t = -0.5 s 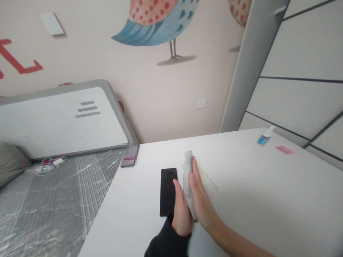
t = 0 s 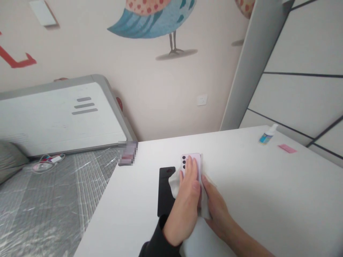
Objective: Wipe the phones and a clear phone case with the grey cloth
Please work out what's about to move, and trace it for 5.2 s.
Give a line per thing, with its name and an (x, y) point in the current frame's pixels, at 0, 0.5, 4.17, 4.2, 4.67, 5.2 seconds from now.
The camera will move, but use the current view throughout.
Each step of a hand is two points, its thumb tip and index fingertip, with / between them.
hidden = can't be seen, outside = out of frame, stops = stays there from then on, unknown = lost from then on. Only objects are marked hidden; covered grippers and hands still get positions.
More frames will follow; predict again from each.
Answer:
lilac smartphone: (192, 178) (198, 196) (191, 194) (193, 194) (199, 189) (194, 200)
grey cloth: (189, 188) (195, 199) (193, 188) (196, 187) (202, 191) (189, 182)
left hand: (198, 177)/(193, 160) (179, 170)/(188, 161) unknown

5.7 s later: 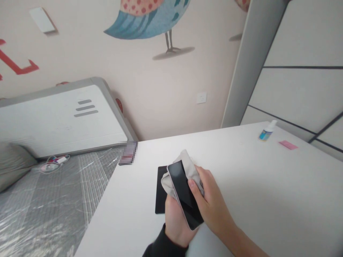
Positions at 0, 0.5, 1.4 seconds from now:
lilac smartphone: (185, 195) (188, 195) (196, 195)
grey cloth: (183, 177) (179, 179) (172, 182)
right hand: (191, 178)/(190, 166) (193, 209)/(189, 191) (205, 206)/(203, 180)

